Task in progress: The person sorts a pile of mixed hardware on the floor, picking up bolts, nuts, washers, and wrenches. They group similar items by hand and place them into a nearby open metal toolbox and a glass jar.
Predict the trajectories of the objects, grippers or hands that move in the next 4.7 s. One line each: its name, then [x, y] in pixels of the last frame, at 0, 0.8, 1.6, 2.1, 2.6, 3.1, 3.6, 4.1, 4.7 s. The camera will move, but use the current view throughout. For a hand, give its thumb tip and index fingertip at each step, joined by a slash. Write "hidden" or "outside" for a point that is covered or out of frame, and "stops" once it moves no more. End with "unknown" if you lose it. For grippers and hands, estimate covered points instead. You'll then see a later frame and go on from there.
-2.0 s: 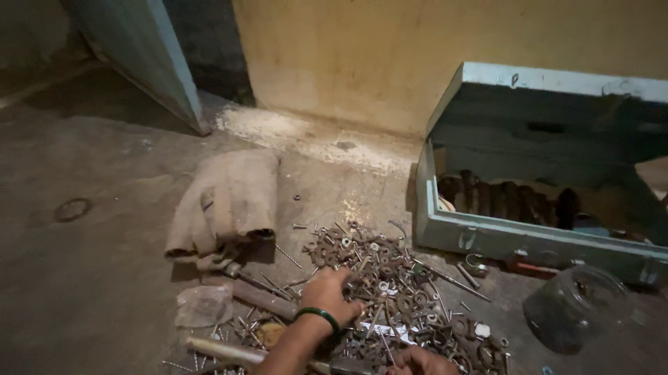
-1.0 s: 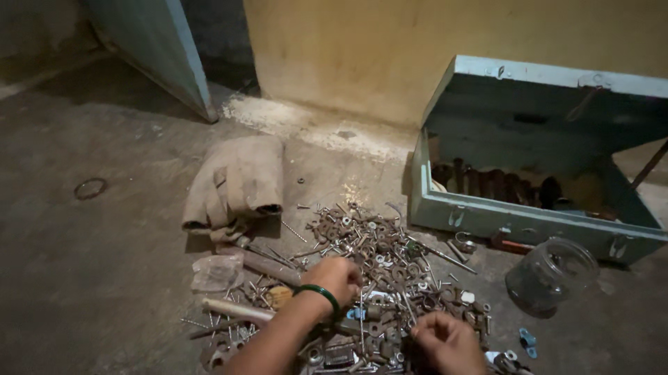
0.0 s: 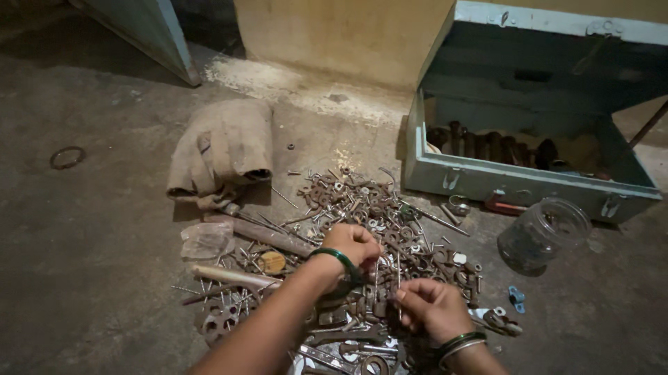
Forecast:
left hand: [381, 250]/[376, 250] [389, 263]/[387, 260] [394, 262]/[389, 260] [355, 242]/[359, 238] [363, 247]/[364, 242] [389, 264]/[387, 263] [394, 265]/[390, 265] stops
right hand: [399, 293]/[397, 294] [392, 295]/[392, 299] [387, 298]/[391, 308] [400, 295]/[407, 308] [400, 290]/[402, 302] [393, 288]/[391, 290] [393, 294]/[395, 300] [391, 297]/[395, 304] [387, 299]/[391, 310]

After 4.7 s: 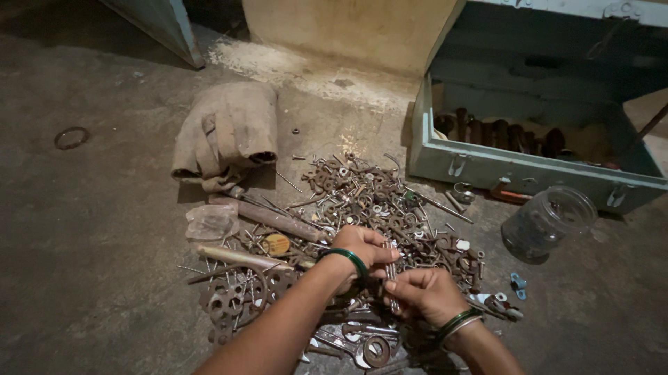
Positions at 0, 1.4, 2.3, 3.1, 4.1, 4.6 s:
bunch of long steel nails: [391, 271] [406, 270] [421, 272] [428, 293] [442, 284] [432, 291]
left hand: [398, 255]/[390, 250] [344, 238]/[346, 241] [391, 260]/[384, 263] [423, 277]/[418, 281] [413, 287]/[419, 281] [420, 283]/[421, 270]
right hand: [389, 285]/[392, 297] [403, 289]/[406, 300] [415, 289]/[419, 303] [427, 309]/[432, 319] [439, 301]/[438, 309] [435, 305]/[433, 313]

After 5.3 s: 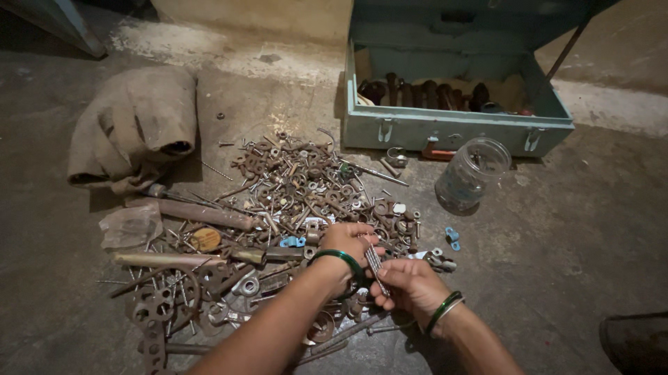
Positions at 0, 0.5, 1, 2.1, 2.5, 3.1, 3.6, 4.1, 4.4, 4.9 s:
bunch of long steel nails: [376, 267] [377, 265] [364, 245] [347, 224] [339, 223] [335, 223] [338, 218] [351, 235] [351, 227] [345, 247]
left hand: [372, 237]/[374, 228] [374, 238]/[374, 229] [368, 232]/[366, 221] [282, 214]/[280, 208] [240, 199]/[242, 196] [215, 178]/[220, 177] [299, 225]/[302, 223] [338, 236]/[340, 230] [324, 202]/[323, 195] [337, 214]/[341, 208]
right hand: [379, 269]/[373, 277] [383, 257]/[373, 274] [371, 258]/[367, 273] [354, 237]/[350, 250] [344, 237]/[340, 248] [341, 235]/[336, 247] [343, 226]/[338, 241] [356, 239]/[352, 252] [358, 239]/[352, 252] [350, 248]/[341, 264]

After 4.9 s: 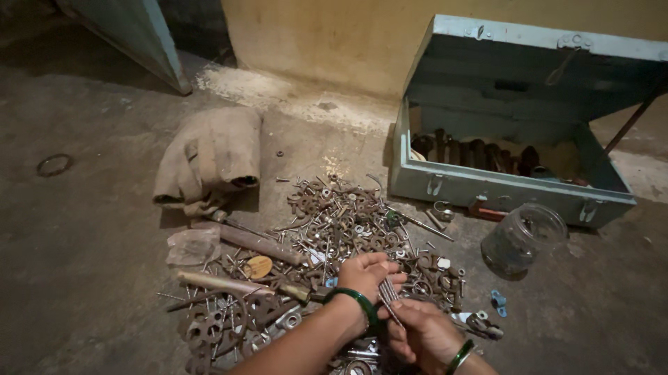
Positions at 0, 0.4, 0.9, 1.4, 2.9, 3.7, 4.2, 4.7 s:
bunch of long steel nails: [389, 299] [386, 298] [377, 285] [380, 288] [394, 281] [394, 283] [388, 285] [385, 284]
left hand: [383, 264]/[387, 258] [377, 266]/[388, 264] [360, 240]/[361, 241] [293, 235]/[296, 231] [375, 284]/[378, 276] [392, 263]/[385, 264] [396, 272]/[396, 265] [393, 272]/[395, 263]
right hand: [396, 302]/[385, 316] [385, 305]/[386, 321] [382, 301]/[381, 319] [386, 305]/[385, 324] [397, 295]/[389, 305] [395, 295]/[388, 310] [392, 297]/[392, 318] [387, 297]/[385, 314]

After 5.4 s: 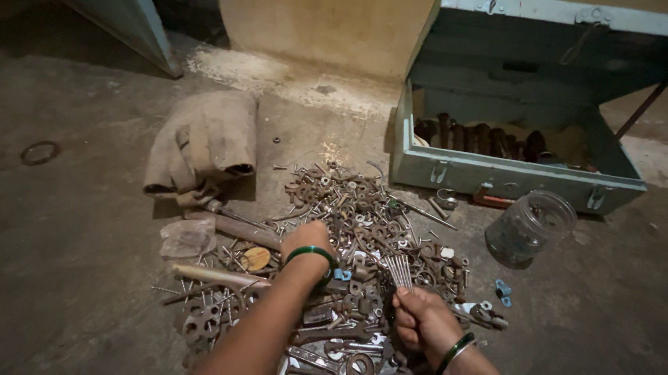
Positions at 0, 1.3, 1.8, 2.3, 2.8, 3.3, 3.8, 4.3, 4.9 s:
bunch of long steel nails: [400, 274] [410, 289] [410, 282] [413, 268] [374, 260] [328, 250] [315, 243] [298, 246] [306, 252]
left hand: [322, 244]/[318, 237] [401, 290]/[398, 293] [408, 282]/[401, 283] [418, 251]/[423, 254] [384, 241]/[381, 236] [330, 218]/[337, 220] [318, 226]/[325, 219] [307, 226]/[312, 226] [305, 229]/[313, 230]
right hand: [402, 288]/[400, 304] [413, 305]/[402, 318] [409, 300]/[409, 319] [408, 278]/[405, 294] [407, 277]/[405, 295] [408, 270]/[408, 272] [360, 302]/[354, 284] [420, 272]/[402, 272] [344, 266]/[346, 239]

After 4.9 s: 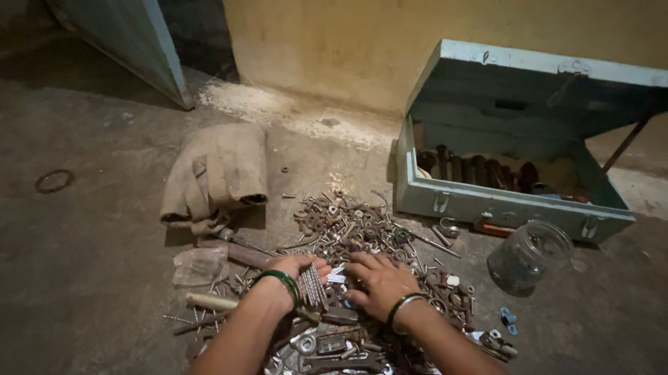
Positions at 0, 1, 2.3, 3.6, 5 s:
bunch of long steel nails: [310, 281] [342, 274] [324, 255] [313, 285] [328, 308]
left hand: [309, 258]/[317, 259] [349, 250]/[352, 253] [338, 241]/[344, 245] [328, 264]/[332, 269] [340, 270]/[346, 290]
right hand: [352, 295]/[352, 269] [388, 284]/[396, 255] [383, 287]/[390, 256] [386, 366]/[384, 331] [390, 360]/[391, 351]

